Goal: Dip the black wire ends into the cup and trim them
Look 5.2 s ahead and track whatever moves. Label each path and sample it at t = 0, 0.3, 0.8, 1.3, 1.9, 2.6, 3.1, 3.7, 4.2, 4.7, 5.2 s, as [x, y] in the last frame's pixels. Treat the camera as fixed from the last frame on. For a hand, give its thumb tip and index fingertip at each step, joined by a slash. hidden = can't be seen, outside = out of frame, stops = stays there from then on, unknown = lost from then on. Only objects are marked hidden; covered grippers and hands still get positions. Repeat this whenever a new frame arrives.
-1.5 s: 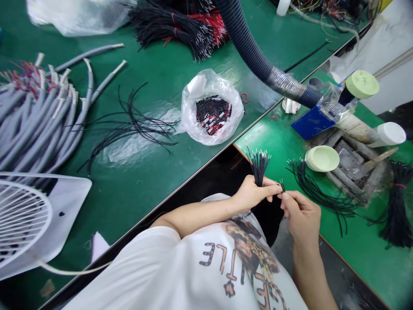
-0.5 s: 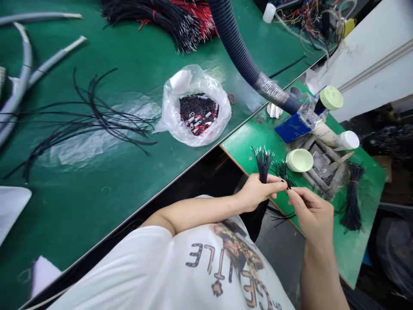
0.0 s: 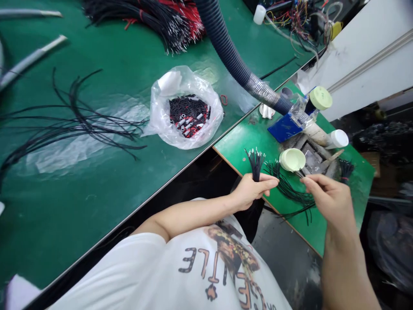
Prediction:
bundle of black wires: [256, 171] [247, 167] [247, 168] [247, 168] [248, 169] [247, 170] [240, 176] [247, 194] [246, 192] [243, 187] [237, 184]
small bunch of black wires: [303, 177] [304, 165] [296, 163] [315, 165] [322, 165] [344, 174] [279, 174] hidden hidden hidden hidden
small bunch of black wires: hidden hidden hidden hidden hidden hidden hidden hidden hidden [259, 188] [268, 191]
left hand: [279, 181]/[278, 182] [269, 176]/[266, 177] [269, 177]/[266, 179] [268, 177]/[266, 179] [268, 178]/[266, 179] [268, 179]/[266, 180] [260, 189]/[259, 190] [261, 217]/[250, 221] [261, 209]/[248, 219] [259, 197]/[250, 213] [249, 181]/[250, 192]
right hand: [303, 180]/[302, 183] [303, 165]/[306, 173] [299, 163]/[297, 169] [314, 163]/[316, 170] [321, 164]/[323, 169] [345, 179]/[350, 181] [281, 174]/[281, 174] [252, 199]/[252, 202] [253, 194]/[252, 202] [259, 192]/[257, 196] [267, 193]/[263, 197]

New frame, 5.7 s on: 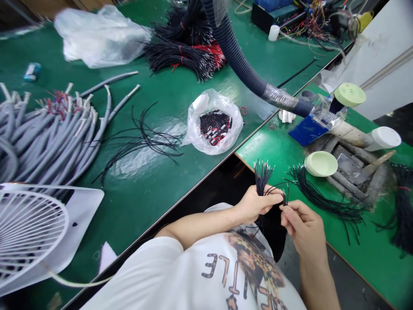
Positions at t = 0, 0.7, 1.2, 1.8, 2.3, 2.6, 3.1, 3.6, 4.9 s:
bundle of black wires: [261, 183] [258, 182] [258, 182] [258, 182] [258, 182] [258, 182] [259, 182] [259, 182] [258, 170]
small bunch of black wires: [285, 202] [281, 203] [281, 202] [282, 200] [281, 199] [281, 199] [283, 198] [284, 199] [341, 173]
left hand: [284, 196]/[280, 198] [283, 194]/[273, 202] [284, 194]/[277, 199] [283, 194]/[277, 199] [284, 194]/[277, 198] [284, 194]/[276, 199] [285, 194]/[278, 200] [286, 194]/[279, 198] [280, 176]/[278, 177]
right hand: [284, 208]/[283, 211] [279, 209]/[278, 216] [282, 204]/[280, 213] [282, 202]/[281, 212] [283, 202]/[281, 213] [283, 202]/[281, 213] [285, 201]/[283, 211] [286, 202]/[285, 210] [340, 173]/[348, 182]

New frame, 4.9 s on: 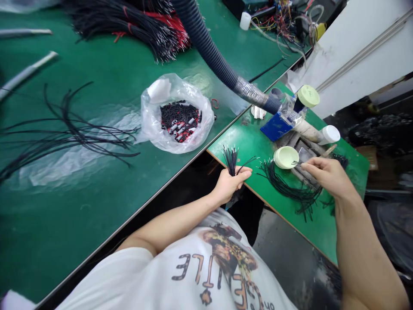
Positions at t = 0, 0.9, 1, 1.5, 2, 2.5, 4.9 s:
bundle of black wires: [231, 167] [232, 165] [232, 165] [233, 166] [251, 152] [277, 156] [236, 158]
small bunch of black wires: [301, 165] [288, 159] [288, 159] [302, 160] [294, 165] [293, 173] [339, 168]
left hand: [252, 172]/[251, 172] [252, 172]/[250, 173] [252, 172]/[250, 173] [253, 172]/[251, 173] [273, 165]/[271, 164] [289, 175]/[289, 176] [254, 167]/[253, 164]
right hand: [300, 165]/[306, 173] [289, 157]/[292, 163] [289, 157]/[293, 163] [306, 161]/[306, 164] [298, 170]/[297, 168] [294, 180]/[299, 185] [342, 169]/[347, 171]

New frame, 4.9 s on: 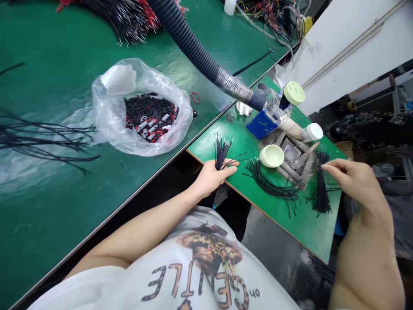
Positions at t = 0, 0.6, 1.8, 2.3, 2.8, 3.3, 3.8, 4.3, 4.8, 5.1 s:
bundle of black wires: [220, 158] [211, 177] [222, 190] [209, 187] [202, 180] [226, 196] [226, 194] [219, 182] stops
small bunch of black wires: [322, 166] [266, 169] hidden hidden hidden hidden hidden hidden hidden hidden
small bunch of black wires: hidden hidden hidden hidden hidden hidden [244, 189] [251, 195] [242, 197] [241, 195]
left hand: [239, 169]/[238, 165] [229, 182]/[234, 187] [234, 200]/[240, 209] [220, 188]/[227, 202] [211, 182]/[224, 195] [237, 204]/[235, 222] [237, 197]/[227, 225] [234, 186]/[241, 190] [242, 196]/[240, 194] [241, 195]/[239, 194]
right hand: [325, 168]/[329, 169] [269, 171]/[266, 171] [246, 189]/[245, 187] [261, 154]/[256, 151] [244, 163]/[239, 154] [233, 193]/[241, 212] [239, 193]/[235, 197] [249, 202]/[245, 206] [243, 202]/[240, 208] [241, 201]/[238, 206]

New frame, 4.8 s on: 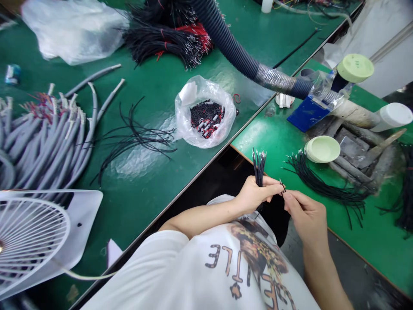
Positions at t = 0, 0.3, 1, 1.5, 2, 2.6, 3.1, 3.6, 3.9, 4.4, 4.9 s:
bundle of black wires: [259, 175] [258, 175] [258, 174] [258, 174] [258, 174] [270, 177] [262, 166] stops
small bunch of black wires: [285, 190] [283, 188] [284, 187] [284, 187] [284, 186] [302, 190] [337, 155] [323, 152] [323, 153] [366, 152] [359, 153]
left hand: [285, 187]/[282, 188] [284, 186]/[282, 187] [283, 185]/[283, 185] [284, 187]/[283, 187] [284, 186]/[283, 187] [296, 187]/[298, 190] [285, 173]/[285, 174] stops
right hand: [286, 195]/[283, 202] [284, 194]/[280, 199] [284, 194]/[279, 196] [284, 193]/[281, 199] [285, 192]/[283, 200] [305, 196]/[301, 197] [338, 156]/[341, 165] [325, 152]/[327, 159] [326, 153]/[328, 159] [366, 152]/[371, 157] [357, 151]/[360, 158]

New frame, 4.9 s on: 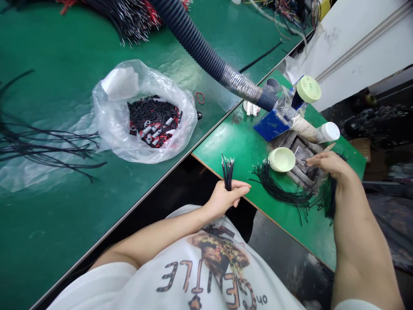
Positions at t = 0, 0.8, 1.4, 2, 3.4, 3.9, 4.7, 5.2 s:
bundle of black wires: [228, 180] [227, 185] [230, 202] [223, 198] [224, 197] [226, 198] [222, 193] [221, 195]
small bunch of black wires: [307, 161] [271, 174] hidden hidden hidden hidden hidden hidden
small bunch of black wires: hidden hidden hidden [245, 198] [244, 201] [247, 198] [251, 207] [244, 207]
left hand: [250, 188]/[250, 188] [247, 199]/[248, 198] [250, 226]/[232, 231] [239, 199]/[236, 217] [237, 200]/[236, 207] [240, 202]/[239, 207] [238, 198]/[244, 196] [243, 205]/[239, 211]
right hand: [306, 160]/[308, 165] [272, 174]/[271, 176] [233, 204]/[239, 213] [242, 202]/[241, 204] [244, 200]/[243, 206] [250, 196]/[246, 198] [251, 215]/[245, 220] [243, 213]/[236, 221]

